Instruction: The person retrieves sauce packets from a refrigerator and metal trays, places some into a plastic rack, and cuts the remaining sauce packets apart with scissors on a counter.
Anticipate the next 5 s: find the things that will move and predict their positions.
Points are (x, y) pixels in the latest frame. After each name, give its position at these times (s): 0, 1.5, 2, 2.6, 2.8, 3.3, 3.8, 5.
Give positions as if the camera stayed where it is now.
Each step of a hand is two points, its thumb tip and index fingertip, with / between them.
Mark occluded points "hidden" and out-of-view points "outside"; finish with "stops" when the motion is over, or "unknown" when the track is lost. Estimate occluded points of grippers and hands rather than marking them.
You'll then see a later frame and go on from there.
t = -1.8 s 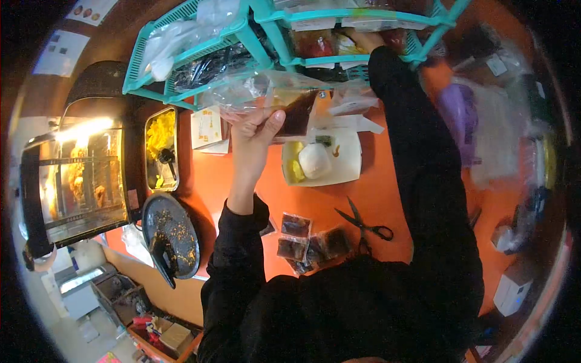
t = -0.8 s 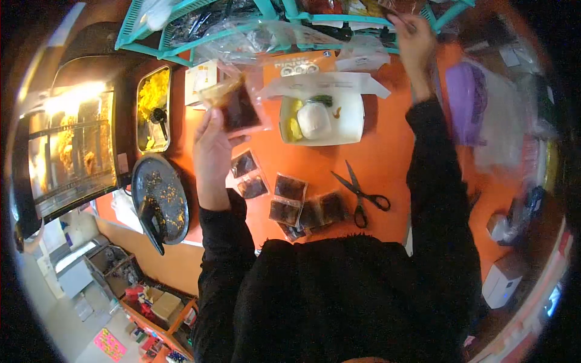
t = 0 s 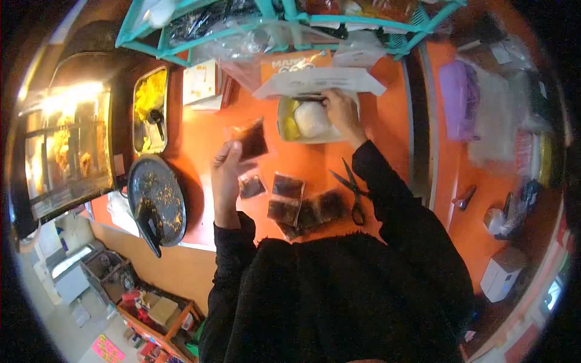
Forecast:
black-handled scissors: (355, 190) (355, 190) (373, 199) (400, 289) (385, 320) (370, 323) (361, 322) (345, 291)
pair of dark sauce packets: (249, 179) (246, 175) (253, 223) (309, 340) (324, 351) (330, 347) (320, 335) (324, 304)
left hand: (236, 142)/(245, 141) (243, 171)/(226, 165) (245, 216)/(236, 193) (312, 329)/(308, 314) (323, 341)/(330, 332) (326, 341)/(335, 329) (312, 336)/(324, 314) (315, 320)/(336, 277)
right hand: (327, 100)/(329, 93) (372, 188)/(376, 174) (372, 204)/(372, 205) (406, 305)/(393, 290) (380, 342)/(380, 319) (366, 341)/(361, 329) (363, 346)/(356, 327) (351, 322)/(335, 291)

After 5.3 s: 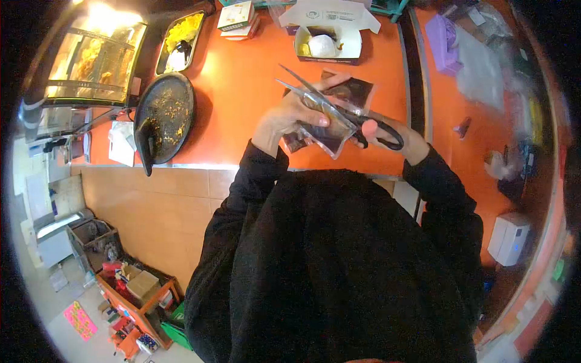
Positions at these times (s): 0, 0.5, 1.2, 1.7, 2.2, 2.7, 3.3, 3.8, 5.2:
black-handled scissors: (350, 116) (326, 108) (360, 133) (375, 121) (389, 115) (373, 111) (362, 105) (350, 101) (337, 101)
pair of dark sauce packets: (336, 113) (318, 108) (271, 79) stops
pair of dark sauce packets: hidden hidden (298, 117) (303, 85) (307, 88) (308, 89) (309, 91) (311, 97) (330, 102)
left hand: (327, 126)/(344, 79) (308, 120)/(321, 77) (289, 112)/(292, 104) (288, 84)/(291, 83) (295, 76)/(292, 68) (315, 94)/(293, 66) (322, 101)/(301, 71) (311, 91)/(302, 60) (319, 103)/(330, 72)
right hand: (360, 126)/(338, 116) (338, 112)/(319, 108) (357, 137)/(360, 138) (379, 117)/(371, 126) (389, 112)/(380, 118) (371, 124)/(367, 118) (364, 126)/(356, 114) (356, 104)/(344, 105) (346, 112)/(339, 117)

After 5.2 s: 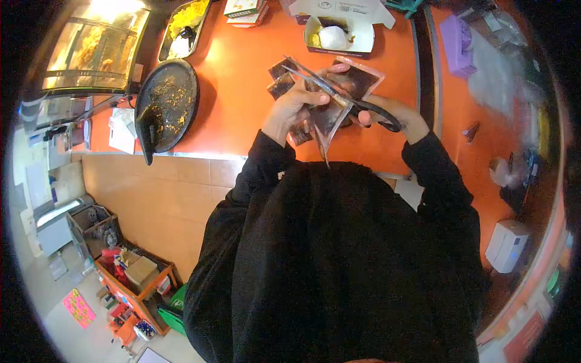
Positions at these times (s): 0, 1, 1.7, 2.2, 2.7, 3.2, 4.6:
black-handled scissors: (350, 99) (333, 87) (385, 112) (375, 108) (361, 107) (357, 102) (375, 103)
pair of dark sauce packets: (340, 98) (313, 98) (326, 85) (325, 88) (322, 98) (325, 93) (310, 78)
left hand: (331, 101)/(343, 68) (304, 79)/(303, 65) (313, 93)/(314, 54) (325, 104)/(324, 61) (316, 90)/(317, 61) (323, 90)/(324, 59) (319, 108)/(313, 91)
right hand: (359, 112)/(350, 115) (324, 94)/(317, 92) (387, 110)/(381, 120) (372, 116)/(369, 118) (375, 125)/(362, 121) (366, 101)/(353, 114) (368, 110)/(367, 112)

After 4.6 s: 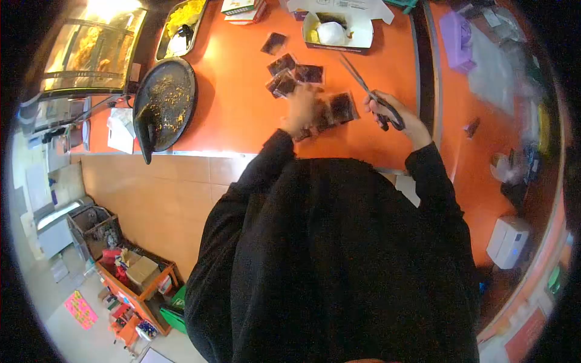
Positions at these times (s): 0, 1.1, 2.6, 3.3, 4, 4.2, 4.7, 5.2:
black-handled scissors: (375, 98) (388, 128) (373, 115) (359, 111) (381, 135) (384, 136) (396, 128) (390, 126)
pair of dark sauce packets: (332, 111) (341, 101) (347, 111) (346, 113) (333, 133) stops
pair of dark sauce packets: (303, 132) hidden hidden hidden (307, 102) (312, 103) (340, 102) (341, 103)
left hand: (319, 104)/(313, 87) (347, 108)/(339, 79) (350, 114)/(355, 80) (349, 119)/(358, 84) (302, 108)/(302, 108) (302, 108)/(303, 105) (329, 118)/(339, 93) (329, 120)/(339, 86)
right hand: (368, 105)/(367, 107) (391, 133)/(384, 139) (388, 111)/(370, 118) (372, 112)/(350, 104) (379, 135)/(375, 139) (382, 139)/(381, 145) (399, 127)/(390, 137) (392, 131)/(389, 138)

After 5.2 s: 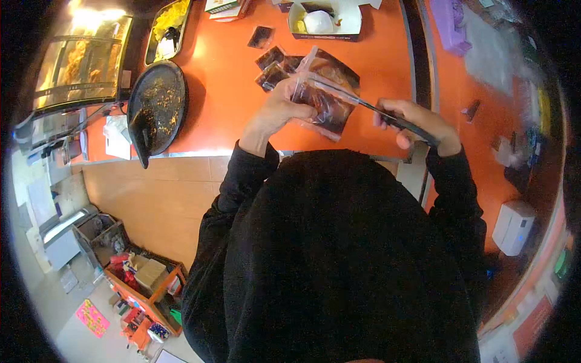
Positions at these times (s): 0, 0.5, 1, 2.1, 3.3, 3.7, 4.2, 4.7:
black-handled scissors: (381, 113) (368, 109) (361, 102) (348, 98) (401, 107) (396, 112) (385, 108) (376, 103)
pair of dark sauce packets: (327, 93) (324, 95) (323, 97) (327, 103) (319, 75) (324, 79) (324, 82) (321, 83)
left hand: (315, 111)/(324, 75) (313, 113)/(314, 58) (325, 91)/(313, 57) (337, 105)/(337, 64) (322, 87)/(327, 73) (329, 97)/(332, 82) (331, 100)/(327, 70) (328, 92)/(310, 54)
right hand: (384, 118)/(381, 125) (367, 102)/(365, 119) (361, 112)/(358, 113) (356, 108)/(347, 103) (384, 132)/(393, 105) (401, 150)/(390, 118) (381, 126)/(378, 117) (383, 130)/(377, 117)

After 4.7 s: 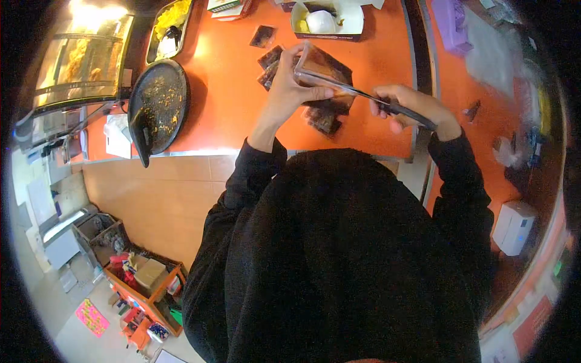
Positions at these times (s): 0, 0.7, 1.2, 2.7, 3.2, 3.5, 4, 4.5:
black-handled scissors: (379, 102) (360, 94) (354, 94) (346, 89) (388, 58) (369, 74) (400, 97) (385, 94)
pair of dark sauce packets: (325, 82) (325, 83) (334, 88) (323, 70) (311, 61) (327, 82) (319, 66) (324, 70)
left hand: (332, 91)/(314, 53) (330, 91)/(330, 56) (337, 96)/(339, 59) (329, 93)/(323, 51) (310, 84)/(301, 60) (326, 93)/(307, 46) (325, 89)/(311, 35) (326, 96)/(319, 43)
right hand: (386, 129)/(380, 116) (372, 84)/(360, 106) (365, 87)/(350, 95) (370, 94)/(347, 107) (375, 62)/(372, 58) (352, 84)/(354, 73) (397, 101)/(394, 110) (382, 92)/(381, 106)

